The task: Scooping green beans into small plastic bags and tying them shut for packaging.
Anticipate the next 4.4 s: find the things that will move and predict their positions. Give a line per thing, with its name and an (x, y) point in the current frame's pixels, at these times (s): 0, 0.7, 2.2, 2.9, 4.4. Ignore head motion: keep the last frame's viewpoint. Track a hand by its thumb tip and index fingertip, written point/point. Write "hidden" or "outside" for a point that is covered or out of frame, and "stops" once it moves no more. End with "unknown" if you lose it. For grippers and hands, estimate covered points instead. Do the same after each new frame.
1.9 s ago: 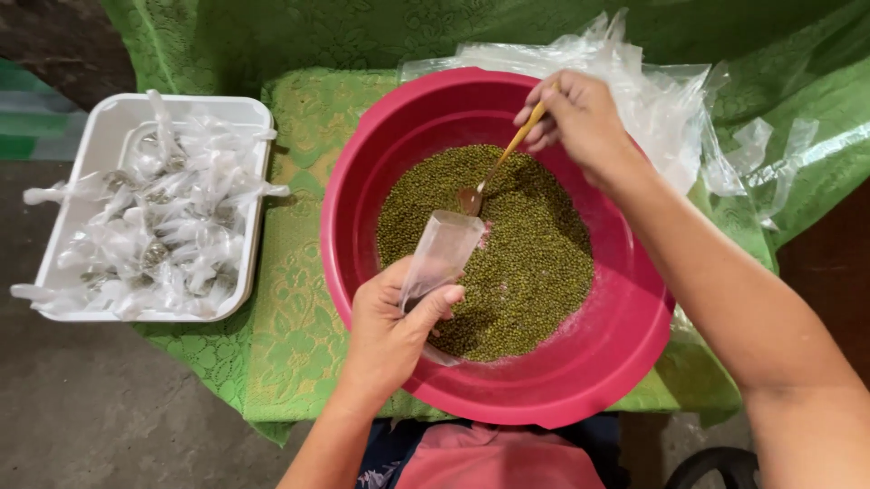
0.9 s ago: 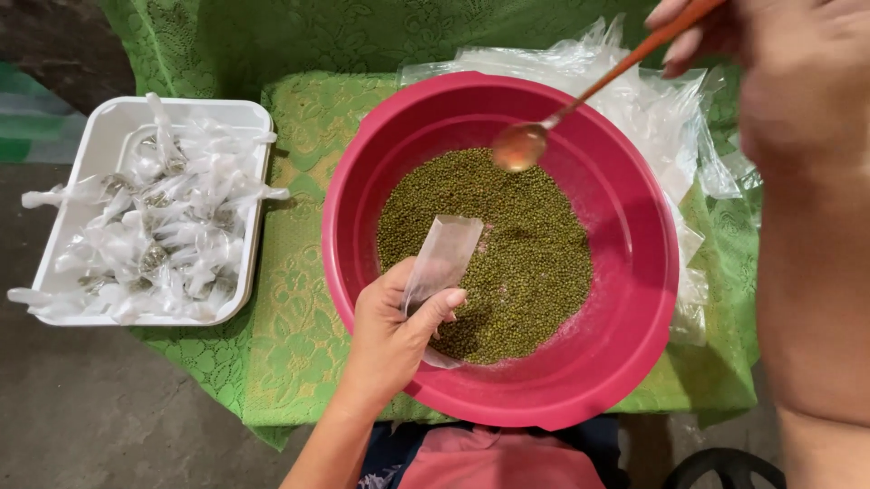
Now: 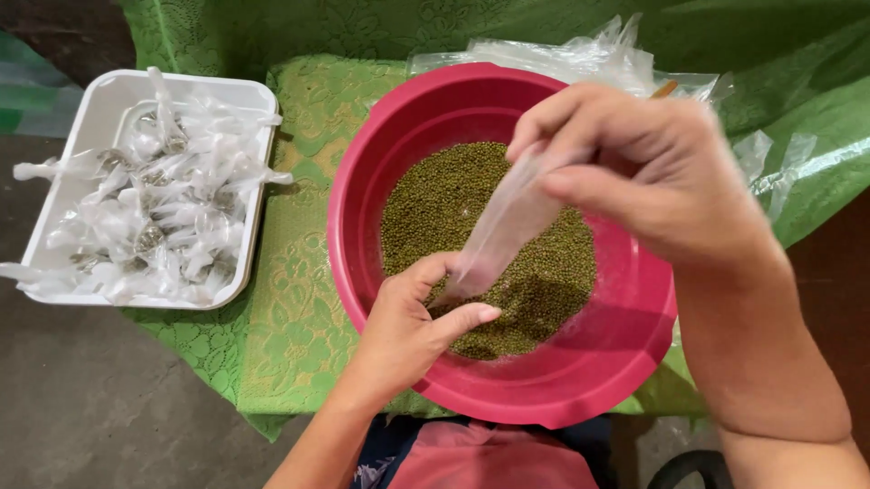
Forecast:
small clear plastic bag: (506, 224) (533, 198) (508, 232) (502, 258) (515, 253)
left hand: (496, 311)/(485, 274) (518, 290)/(497, 310) (516, 228)/(510, 215) (527, 245)/(517, 261) (511, 254)/(523, 280)
right hand: (566, 181)/(563, 189) (490, 233)/(488, 264) (503, 242)/(517, 236) (532, 254)/(525, 215) (518, 248)/(536, 242)

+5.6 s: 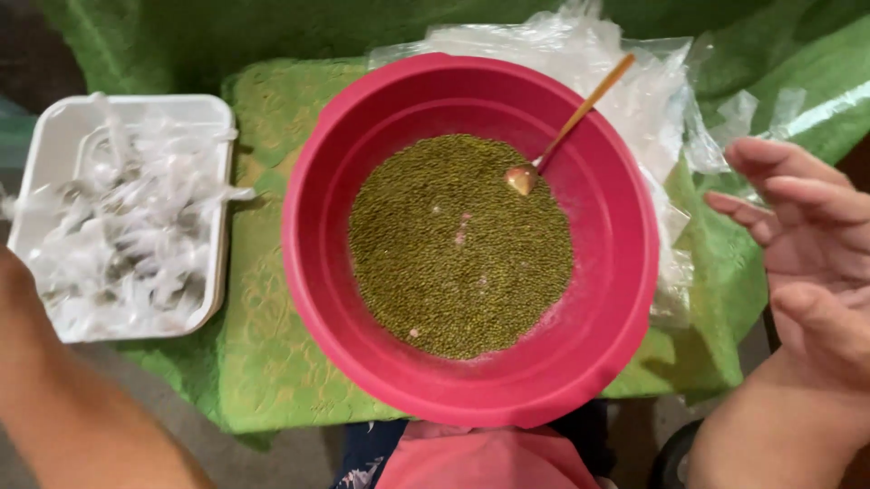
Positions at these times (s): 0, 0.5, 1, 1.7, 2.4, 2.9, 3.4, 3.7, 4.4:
long gold spoon: (570, 125) (570, 125) (570, 125) (570, 125) (569, 120) (506, 176) (559, 134) (622, 105) (567, 151)
small clear plastic bag: hidden hidden (697, 145) (440, 295) (397, 282) (409, 282) (429, 285) (443, 290) (442, 296)
left hand: (8, 191)/(35, 181) (127, 284)/(97, 267) (140, 318)/(178, 307) (446, 322)/(421, 255) (409, 295)/(381, 260) (417, 294)/(406, 286) (414, 291)/(428, 271) (431, 290)/(451, 282) (440, 294)/(457, 286)
right hand: (777, 291)/(785, 184) (713, 160)/(713, 147) (705, 149)/(717, 124) (478, 389)/(452, 390) (627, 57)/(622, 46) (528, 119)/(517, 142) (639, 44)/(619, 71) outside/(715, 8) (659, 30)/(625, 68)

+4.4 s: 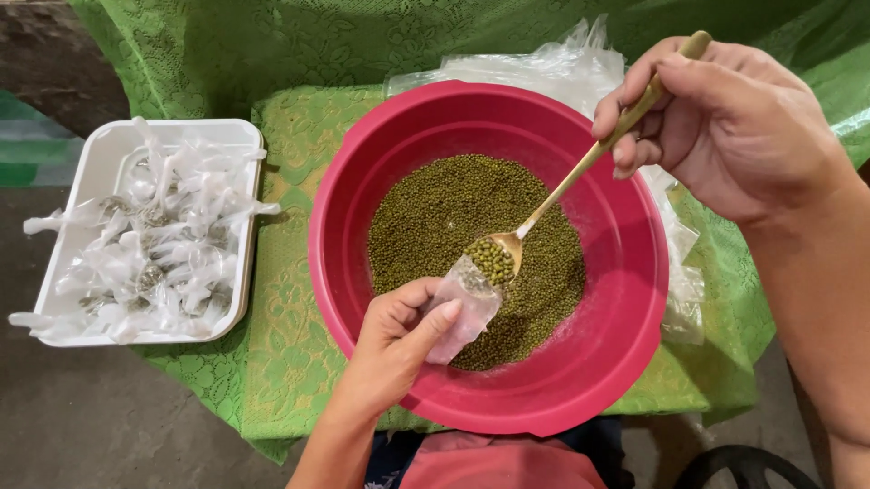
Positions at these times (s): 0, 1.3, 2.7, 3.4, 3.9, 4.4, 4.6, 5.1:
long gold spoon: (578, 171) (588, 178) (569, 256) (562, 224) (588, 200) (587, 197) (620, 162) (589, 209)
small clear plastic bag: (459, 307) (456, 307) (444, 319) (449, 314) (455, 331) (454, 317) (452, 276) (482, 276)
left hand: (458, 305)/(473, 299) (474, 315)/(473, 282) (474, 320)/(463, 258) (476, 324)/(460, 245) (490, 359)/(477, 255) (493, 342)/(487, 254) (490, 277)/(476, 191) (494, 275)/(489, 183)
right hand: (659, 65)/(629, 98) (639, 134)/(629, 141) (800, 286)/(712, 217) (608, 169)/(593, 175) (668, 114)/(649, 115) (704, 120)/(661, 122) (806, 89)/(755, 90) (554, 261)/(547, 232)

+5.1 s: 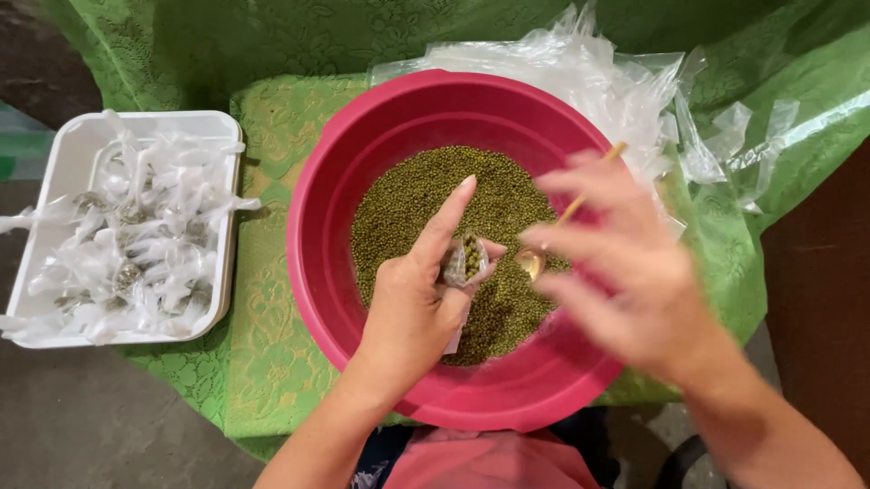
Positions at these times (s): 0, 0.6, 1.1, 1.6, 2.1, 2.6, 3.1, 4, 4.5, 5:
long gold spoon: (571, 209) (499, 221) stops
small clear plastic bag: (462, 278) (467, 195) (450, 238) (457, 259) (502, 202) (519, 236) (519, 292) (476, 242) (474, 276) (485, 255)
left hand: (475, 277)/(468, 183) (454, 282)/(413, 190) (390, 278)/(402, 284) (493, 286)/(464, 199) (476, 262)/(490, 278) (503, 297)/(467, 321) (549, 240)/(529, 234) (477, 244)/(473, 237) (463, 261)/(486, 282) (480, 291)/(484, 273)
right hand: (534, 264)/(526, 235) (495, 136)/(503, 142) (460, 221)/(467, 234) (467, 249)/(477, 251) (567, 201)/(469, 129) (600, 98)/(560, 174) (522, 357)/(535, 367) (473, 259)/(480, 262) (476, 271)/(486, 253) (496, 281)/(494, 265)

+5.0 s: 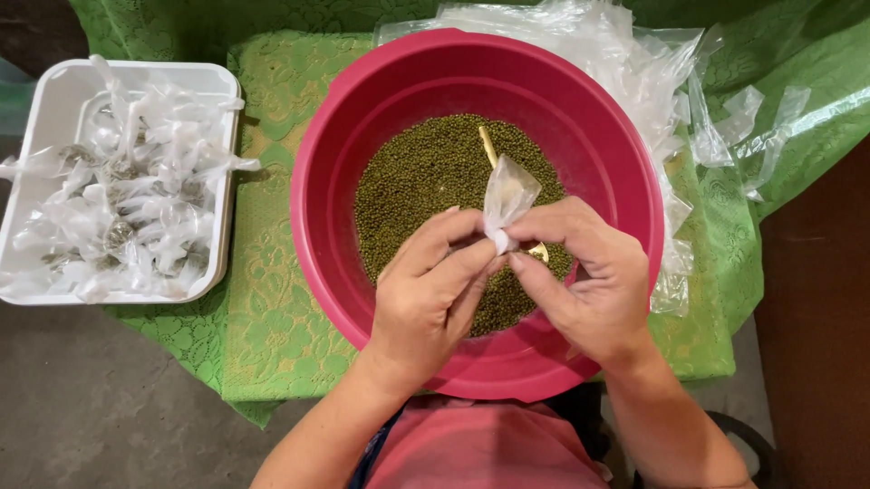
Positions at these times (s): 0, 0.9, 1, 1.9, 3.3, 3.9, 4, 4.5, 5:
long gold spoon: (507, 192) (507, 192) (507, 192) (507, 192) (507, 192) (507, 192) (507, 192) (506, 192) (518, 157)
small clear plastic bag: (502, 221) (479, 252) (411, 218) hidden hidden hidden hidden hidden hidden
small clear plastic bag: hidden hidden hidden hidden (426, 263) (483, 240) (490, 214) (449, 236) (444, 230)
left hand: (496, 258)/(501, 239) (462, 259)/(462, 238) (401, 235)/(399, 229) (278, 184)/(253, 160) (430, 229)/(460, 222) (398, 232)/(419, 215) (423, 239)/(379, 162) (451, 258)/(449, 255) (442, 249)/(456, 240)
right hand: (511, 249)/(511, 233) (527, 266)/(528, 250) (537, 262)/(536, 235) (713, 227)/(710, 211) (490, 332)/(491, 334) (576, 220)/(569, 209) (567, 218)/(570, 195) (490, 168)/(494, 152) (506, 122)/(501, 129)

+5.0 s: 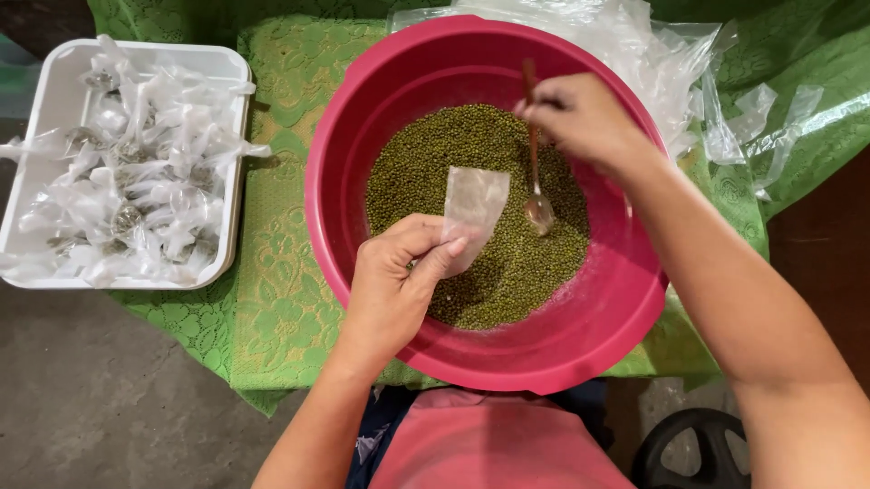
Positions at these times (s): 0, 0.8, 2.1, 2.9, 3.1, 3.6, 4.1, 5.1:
long gold spoon: (534, 152) (564, 91) (657, 171) (666, 187) (667, 176) (634, 107) (533, 108) (628, 161)
small clear plastic bag: (465, 224) (471, 259) (474, 257) (468, 260) (471, 260) (459, 256) stops
left hand: (463, 243)/(477, 234) (457, 260)/(461, 259) (505, 289)/(492, 228) (498, 271)/(501, 259) (500, 278)/(500, 273) (481, 267)/(487, 239) (479, 276)/(483, 238) (481, 277)/(478, 241)
right hand: (525, 117)/(519, 123) (612, 43)/(604, 56) (788, 97)/(752, 108) (802, 137)/(727, 134) (732, 139)/(683, 125) (751, 30)/(737, 32) (577, 65)/(565, 75) (728, 86)/(698, 93)

